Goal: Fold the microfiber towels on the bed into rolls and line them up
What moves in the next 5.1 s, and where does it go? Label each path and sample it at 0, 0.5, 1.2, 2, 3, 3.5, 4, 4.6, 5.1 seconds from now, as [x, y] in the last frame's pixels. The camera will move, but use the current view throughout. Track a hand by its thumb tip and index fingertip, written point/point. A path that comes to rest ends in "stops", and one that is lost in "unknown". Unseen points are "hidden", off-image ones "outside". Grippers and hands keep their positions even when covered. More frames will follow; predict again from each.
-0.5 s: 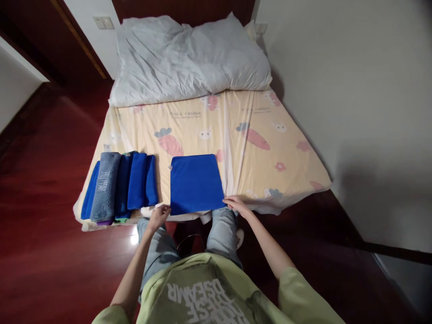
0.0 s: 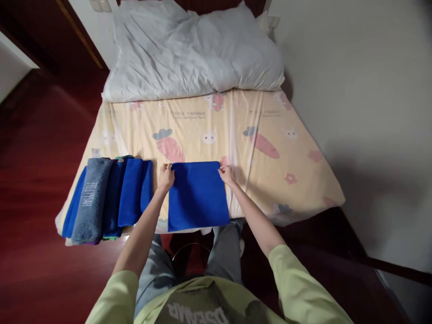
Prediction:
blue microfiber towel: [198, 195] [198, 195] [198, 192] [197, 184] [198, 189] [196, 198] [196, 193] [195, 190] [196, 190]
left hand: [173, 171]/[174, 165] [175, 163]/[177, 163] [175, 161]/[175, 160] [190, 180]/[188, 169] [170, 221]/[180, 210] [163, 229]/[174, 219] [165, 222]/[170, 215] [166, 212]/[169, 210] [167, 210]/[165, 205]
right hand: [219, 170]/[218, 171] [218, 161]/[216, 162] [217, 160]/[217, 159] [204, 179]/[206, 167] [227, 215]/[218, 209] [228, 224]/[218, 218] [227, 217]/[222, 211] [224, 203]/[223, 202] [224, 204]/[223, 201]

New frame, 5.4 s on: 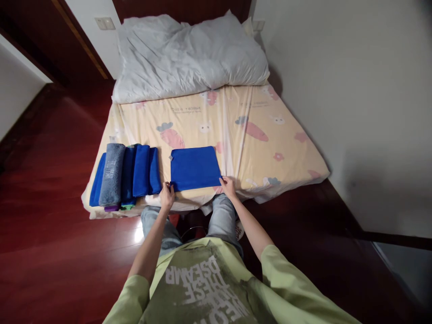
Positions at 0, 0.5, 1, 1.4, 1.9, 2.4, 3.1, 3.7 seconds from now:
left hand: [172, 185]/[171, 183] [173, 185]/[173, 184] [179, 191]/[182, 184] [175, 190]/[182, 182] [170, 200]/[178, 189] [170, 188]/[172, 184] stops
right hand: [220, 178]/[219, 178] [219, 177]/[220, 175] [220, 187]/[213, 180] [220, 185]/[212, 179] [224, 190]/[216, 184] [222, 181]/[221, 184] stops

